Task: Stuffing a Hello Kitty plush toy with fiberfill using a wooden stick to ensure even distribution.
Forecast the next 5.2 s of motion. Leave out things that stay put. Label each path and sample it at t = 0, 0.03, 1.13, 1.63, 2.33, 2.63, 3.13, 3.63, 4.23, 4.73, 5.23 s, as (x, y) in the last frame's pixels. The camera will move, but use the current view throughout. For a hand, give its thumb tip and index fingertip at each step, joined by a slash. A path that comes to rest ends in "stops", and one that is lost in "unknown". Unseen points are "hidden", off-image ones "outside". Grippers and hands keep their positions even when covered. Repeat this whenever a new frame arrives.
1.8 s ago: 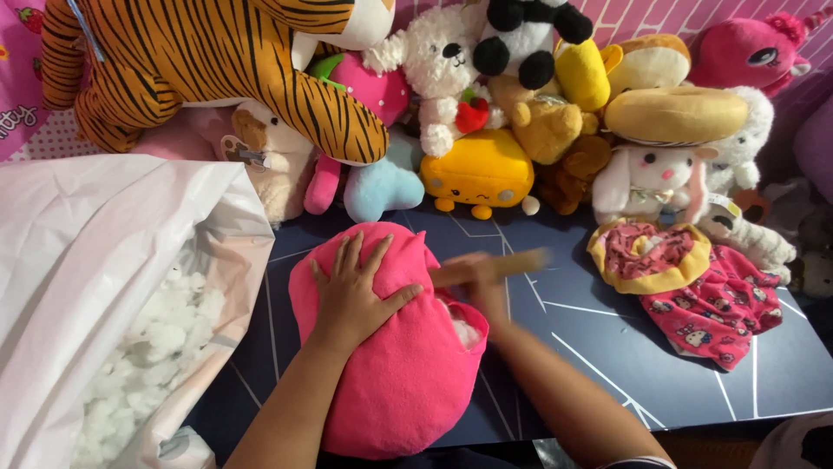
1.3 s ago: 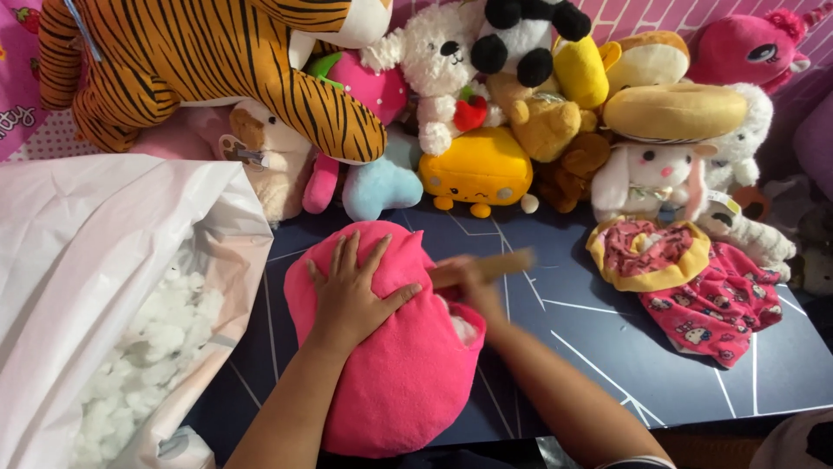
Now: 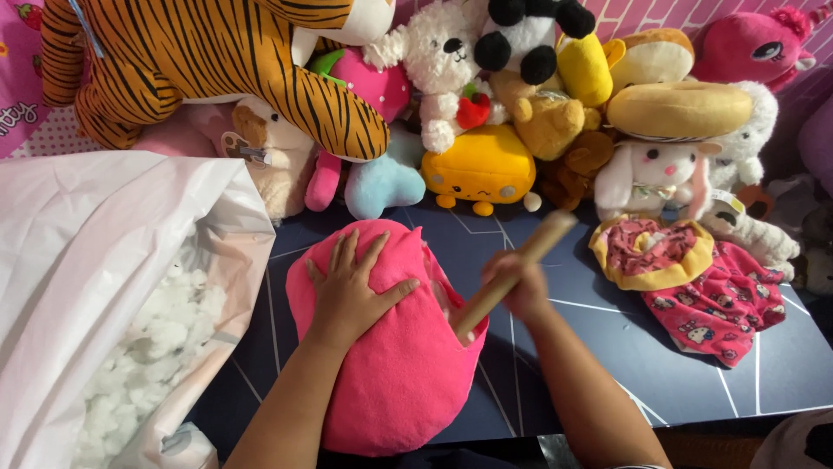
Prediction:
wooden stick: (513, 275) (525, 266) (527, 253) (507, 255) (481, 261) (529, 235) (462, 261) (462, 256) (503, 244) (521, 248) (535, 250)
right hand: (508, 263)/(492, 277) (521, 253)/(505, 266) (518, 248)/(507, 258) (504, 242)/(488, 245) (465, 249)/(445, 247) (532, 217)/(540, 210) (477, 245)/(473, 246) (468, 243)/(443, 247) (507, 235)/(485, 233) (528, 239)/(518, 237) (542, 241)/(529, 238)

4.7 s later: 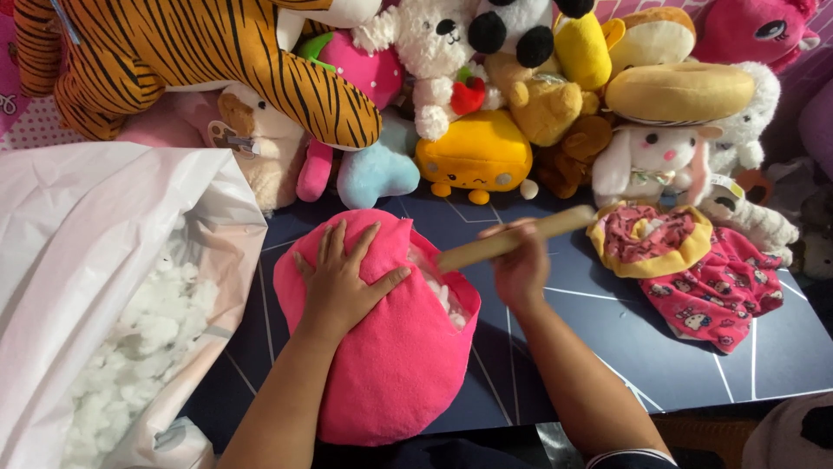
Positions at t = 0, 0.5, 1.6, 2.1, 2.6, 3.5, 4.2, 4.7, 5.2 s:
pink Hello Kitty plush head: (377, 328) (378, 329) (378, 330) (379, 329) (379, 334) (386, 333) (435, 297) (452, 294) (443, 288)
wooden stick: (515, 238) (530, 240) (508, 250) (492, 258) (461, 271) (516, 230) (599, 211) (445, 265) (442, 251)
left hand: (408, 266)/(378, 224) (408, 268)/(378, 223) (407, 266)/(378, 224) (407, 267)/(378, 224) (407, 267)/(378, 224) (355, 252)/(328, 236) (380, 367)/(365, 384) (380, 363)/(422, 331) (434, 332)/(415, 335)
right hand: (523, 229)/(512, 226) (537, 231)/(523, 228) (513, 239)/(503, 240) (497, 238)/(488, 246) (459, 262)/(444, 275) (527, 204)/(505, 218) (597, 205)/(597, 188) (432, 279)/(429, 243) (423, 255)/(417, 226)

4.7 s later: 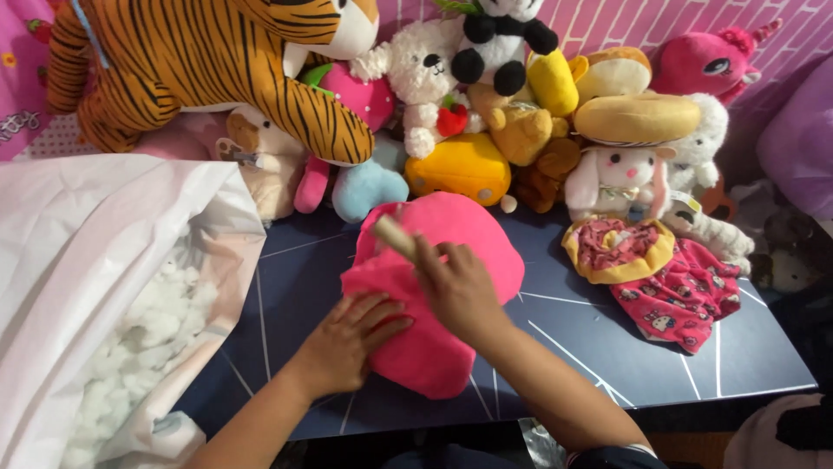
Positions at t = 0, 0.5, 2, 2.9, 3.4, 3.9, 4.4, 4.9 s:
pink Hello Kitty plush head: (436, 289) (429, 287) (409, 304) (411, 298) (405, 307) (414, 292) (408, 306) (418, 294)
wooden stick: (429, 261) (428, 253) (443, 262) (443, 304) (451, 224) (437, 314) (445, 232) (443, 319)
left hand: (369, 353)/(408, 321) (420, 327)/(403, 330) (419, 351)/(402, 366) (415, 355)/(395, 367) (409, 348)/(390, 361) (412, 354)/(392, 363) (408, 345)/(390, 358) (412, 352)/(399, 357)
right hand: (418, 274)/(415, 240) (411, 257)/(406, 230) (423, 263)/(418, 243) (429, 305)/(413, 284) (435, 218)/(426, 203) (424, 320)/(403, 298) (433, 226)/(418, 216) (427, 323)/(410, 301)

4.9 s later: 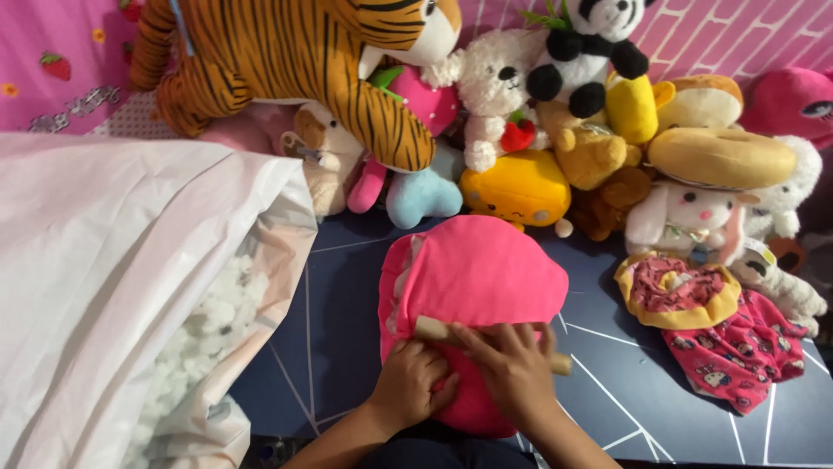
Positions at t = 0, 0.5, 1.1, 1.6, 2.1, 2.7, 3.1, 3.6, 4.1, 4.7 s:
pink Hello Kitty plush head: (469, 315) (462, 324) (466, 318) (463, 324) (472, 313) (461, 328) (468, 334) (453, 324) (459, 319) (458, 318)
wooden stick: (493, 345) (499, 255) (494, 322) (511, 243) (489, 337) (510, 239) (542, 272) (557, 298) (599, 312) (590, 266)
left hand: (458, 373)/(443, 375) (457, 366)/(436, 376) (459, 371)/(438, 379) (457, 366)/(438, 375) (461, 372)/(442, 380) (457, 367)/(438, 376) (439, 367)/(417, 372) (385, 331)/(357, 293) (366, 323)/(367, 322) (380, 286)/(353, 257)
right hand: (475, 346)/(462, 323) (488, 248)/(473, 232) (478, 322)/(469, 296) (498, 234)/(488, 219) (471, 342)/(454, 321) (498, 232)/(487, 217) (529, 265)/(526, 240) (531, 301)/(529, 289) (572, 332)/(575, 314) (584, 283)/(594, 250)

